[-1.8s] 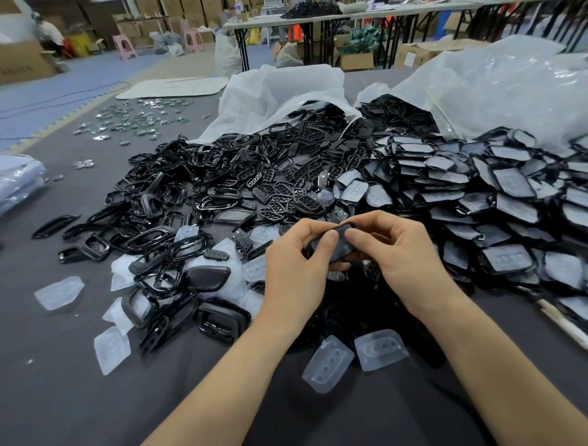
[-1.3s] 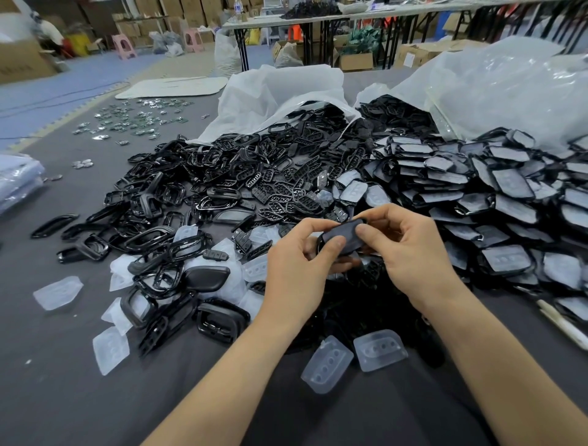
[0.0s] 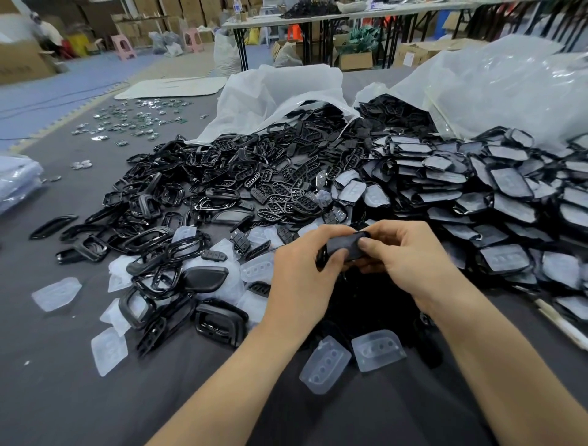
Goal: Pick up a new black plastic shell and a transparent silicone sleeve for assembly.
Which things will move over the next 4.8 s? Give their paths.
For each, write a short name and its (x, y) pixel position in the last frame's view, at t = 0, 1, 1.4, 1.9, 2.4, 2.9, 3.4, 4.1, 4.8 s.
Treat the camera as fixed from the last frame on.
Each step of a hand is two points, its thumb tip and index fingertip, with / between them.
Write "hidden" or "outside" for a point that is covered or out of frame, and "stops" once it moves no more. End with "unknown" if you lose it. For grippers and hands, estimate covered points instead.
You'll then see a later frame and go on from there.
left hand: (340, 252)/(354, 228) (325, 249)/(350, 232) (323, 250)/(346, 228) (320, 246)/(344, 224) (318, 232)/(343, 219) (322, 233)/(346, 217) (340, 244)/(355, 223) (337, 249)/(354, 227) (339, 247)/(350, 227)
right hand: (356, 240)/(350, 244) (370, 226)/(359, 230) (365, 225)/(357, 231) (370, 228)/(360, 231) (367, 223)/(357, 226) (360, 232)/(354, 228) (358, 229)/(350, 224) (356, 239)/(353, 232) (357, 231)/(349, 230)

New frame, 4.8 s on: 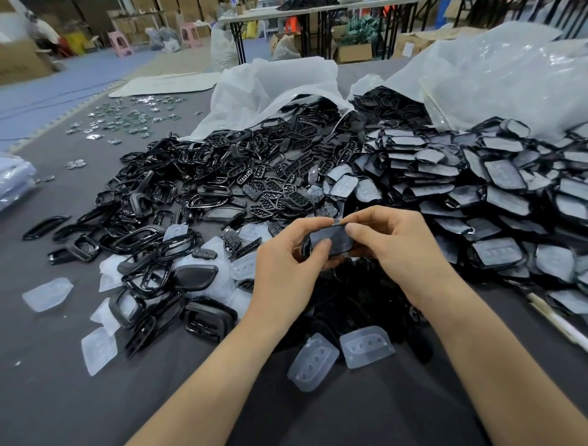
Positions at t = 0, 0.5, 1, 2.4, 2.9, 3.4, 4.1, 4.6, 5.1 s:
black key fob shell with translucent sleeve: (331, 239) (337, 232) (334, 230) (344, 220) (345, 222) (341, 221) (351, 224) (554, 284) (579, 283)
left hand: (328, 243)/(338, 223) (324, 235)/(335, 223) (316, 231)/(329, 225) (331, 237)/(343, 208) (331, 238)/(342, 211) (328, 236)/(342, 210) (338, 245)/(350, 211) (522, 348)/outside (566, 319)/outside
right hand: (346, 227)/(338, 226) (353, 220)/(346, 216) (352, 219)/(347, 217) (373, 205)/(369, 184) (372, 208)/(373, 197) (366, 207)/(348, 207) (370, 212)/(369, 198) (579, 292)/(557, 276) outside/(581, 273)

